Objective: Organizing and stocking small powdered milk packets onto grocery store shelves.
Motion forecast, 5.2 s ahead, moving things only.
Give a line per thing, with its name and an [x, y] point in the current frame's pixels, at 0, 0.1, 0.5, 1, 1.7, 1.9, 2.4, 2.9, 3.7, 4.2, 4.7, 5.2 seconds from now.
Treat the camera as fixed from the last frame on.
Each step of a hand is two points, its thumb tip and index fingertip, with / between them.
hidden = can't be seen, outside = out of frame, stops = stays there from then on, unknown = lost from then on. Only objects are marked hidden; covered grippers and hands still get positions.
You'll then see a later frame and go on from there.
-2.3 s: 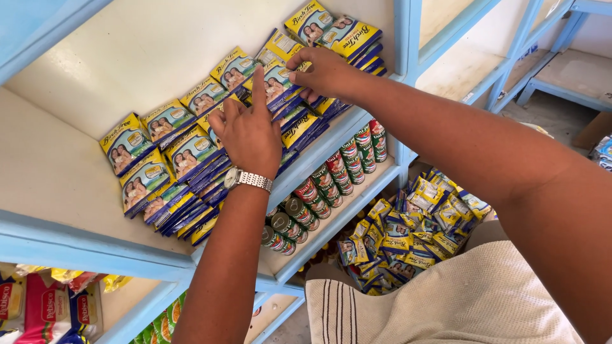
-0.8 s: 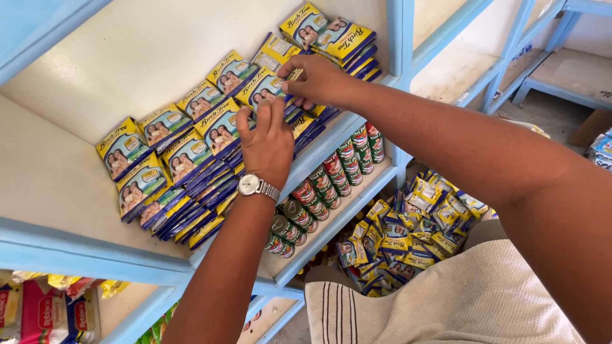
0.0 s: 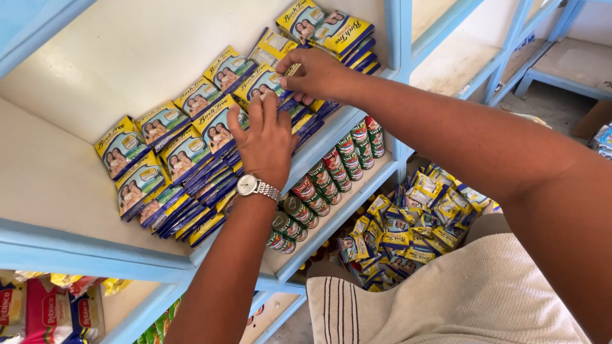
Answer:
yellow and blue Birch Tree milk packet: [262, 87] [260, 87] [266, 94] [266, 89] [257, 101] [258, 101] [258, 100] [267, 98] stops
left hand: [294, 138]/[279, 116] [299, 136]/[280, 109] [264, 90]/[262, 72] [270, 99]/[261, 77] [270, 120]/[265, 87] [268, 120]/[265, 86] [271, 121]/[263, 88] [269, 86]/[261, 67] [278, 90]/[256, 66] [268, 80]/[244, 69] [265, 75]/[242, 68] [295, 97]/[282, 72]
right hand: [281, 85]/[280, 75] [280, 85]/[280, 75] [279, 86]/[280, 81] [284, 104]/[279, 79] [287, 130]/[278, 126] [287, 130]/[276, 123] [294, 126]/[277, 119] [299, 117]/[289, 99] [296, 130]/[288, 86] [295, 131]/[280, 111] [299, 124]/[292, 98] [308, 115]/[305, 92]

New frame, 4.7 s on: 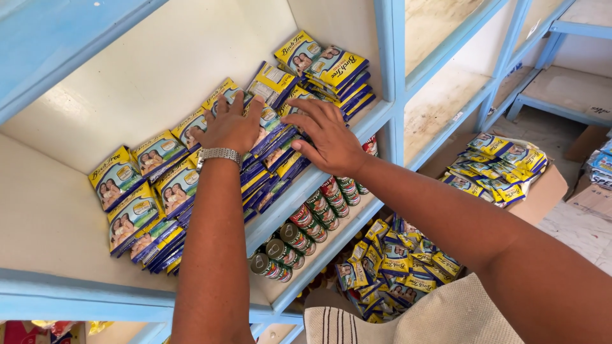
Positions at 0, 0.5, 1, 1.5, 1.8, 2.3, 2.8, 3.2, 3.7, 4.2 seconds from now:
yellow and blue Birch Tree twin milk packet: hidden hidden hidden hidden hidden [391, 246] [388, 243] [383, 240] [365, 244] [358, 240]
left hand: [259, 98]/[237, 91] [288, 119]/[276, 95] [346, 211]/[343, 196] [368, 253]/[368, 242] [373, 264]/[373, 255] [377, 264]/[376, 257] [376, 260]/[375, 253] [374, 250]/[377, 253] [360, 251]/[358, 248] [345, 249]/[344, 240]
right hand: [293, 145]/[285, 120] [301, 136]/[298, 114] [336, 163]/[336, 145] [387, 229]/[381, 214] [389, 249]/[381, 235] [390, 240]/[400, 237] [390, 239]/[393, 241] [387, 240]/[385, 241] [382, 245]/[378, 241] [384, 228]/[377, 232]

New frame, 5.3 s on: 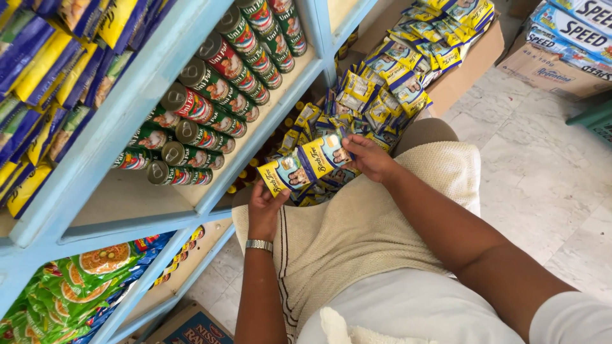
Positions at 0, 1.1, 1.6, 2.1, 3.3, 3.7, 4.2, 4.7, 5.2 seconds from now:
yellow and blue Birch Tree twin milk packet: [306, 164] [320, 187] [327, 184] [328, 183] [328, 179] [325, 181] [317, 160] [301, 121] [245, 18]
left hand: [287, 191]/[274, 173] [292, 183]/[298, 170] [282, 182]/[317, 175] [305, 184]/[312, 178] [325, 198]/[316, 186] [320, 197]/[306, 183] [315, 188]/[304, 171] [297, 164]/[286, 140] [253, 92]/[234, 56]
right hand: [344, 141]/[338, 142] [340, 173]/[338, 170] [341, 172]/[343, 169] [344, 174]/[345, 154] [350, 178]/[353, 173] [352, 179]/[349, 174] [351, 167]/[345, 159] [349, 131]/[340, 117] [311, 39]/[300, 15]

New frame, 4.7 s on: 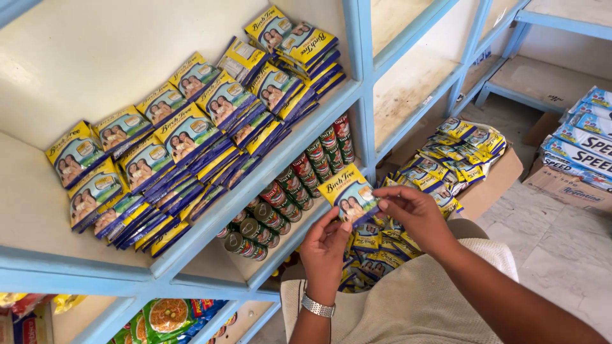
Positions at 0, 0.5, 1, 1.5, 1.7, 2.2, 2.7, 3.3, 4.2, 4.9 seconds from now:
yellow and blue Birch Tree twin milk packet: [350, 196] [327, 137] [276, 53] [258, 53] [261, 55] [257, 60] [254, 64] [251, 61] [242, 65] hidden
left hand: [347, 226]/[338, 209] [325, 177]/[313, 155] [274, 95]/[260, 69] [255, 82]/[243, 64] [256, 79]/[244, 58] [252, 61]/[249, 42] [254, 76]/[247, 56] [251, 75]/[245, 56] [289, 100]/[284, 106] [368, 214]/[368, 204]
right hand: [384, 204]/[377, 194] [363, 148]/[356, 135] [310, 62]/[304, 49] [283, 51]/[278, 41] [280, 51]/[273, 42] [274, 53]/[268, 47] [270, 57]/[264, 53] [266, 59]/[261, 53] [324, 122]/[310, 108] [371, 204]/[364, 195]

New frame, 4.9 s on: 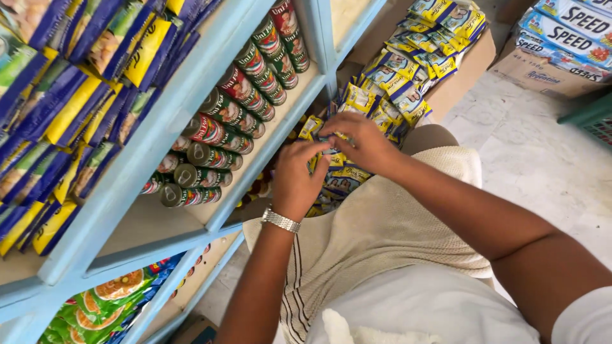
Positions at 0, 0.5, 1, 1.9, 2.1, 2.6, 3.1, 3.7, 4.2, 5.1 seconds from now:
yellow and blue Birch Tree twin milk packet: hidden hidden hidden hidden [323, 189] [320, 184] [316, 175] [315, 175] [314, 168] [314, 180]
left hand: [328, 157]/[328, 145] [328, 182]/[326, 179] [320, 194]/[320, 187] [314, 190]/[315, 191] [315, 180]/[314, 180] [305, 166]/[303, 166] [297, 167]/[296, 165] [280, 170]/[278, 169] [338, 185]/[337, 181] [303, 180]/[303, 177]
right hand: [334, 142]/[324, 132] [332, 182]/[326, 174] [339, 173]/[338, 165] [329, 176]/[327, 175] [330, 178]/[327, 175] [324, 181]/[321, 176] [326, 185]/[325, 176] [331, 174]/[332, 173] [330, 168]/[327, 174] [332, 179]/[326, 172]

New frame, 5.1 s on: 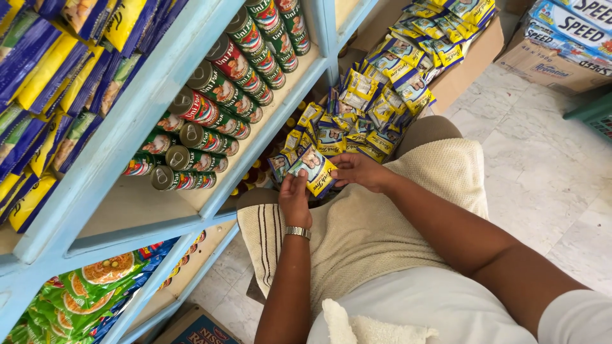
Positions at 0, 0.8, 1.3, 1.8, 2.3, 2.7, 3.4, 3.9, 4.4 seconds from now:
yellow and blue Birch Tree twin milk packet: [314, 172] [333, 180] [340, 192] [346, 198] [349, 174] [346, 164] [334, 149] [318, 88] outside
left hand: [302, 172]/[302, 168] [323, 183]/[313, 170] [327, 185]/[326, 176] [332, 193]/[333, 184] [332, 193]/[328, 176] [327, 179]/[320, 162] [301, 162]/[297, 152] [267, 98]/[264, 83] outside
right hand: [333, 172]/[326, 164] [348, 176]/[343, 176] [349, 175]/[349, 180] [356, 178]/[349, 172] [365, 157]/[361, 156] [373, 155]/[368, 150] [371, 142]/[364, 136] [369, 87]/[363, 77] outside

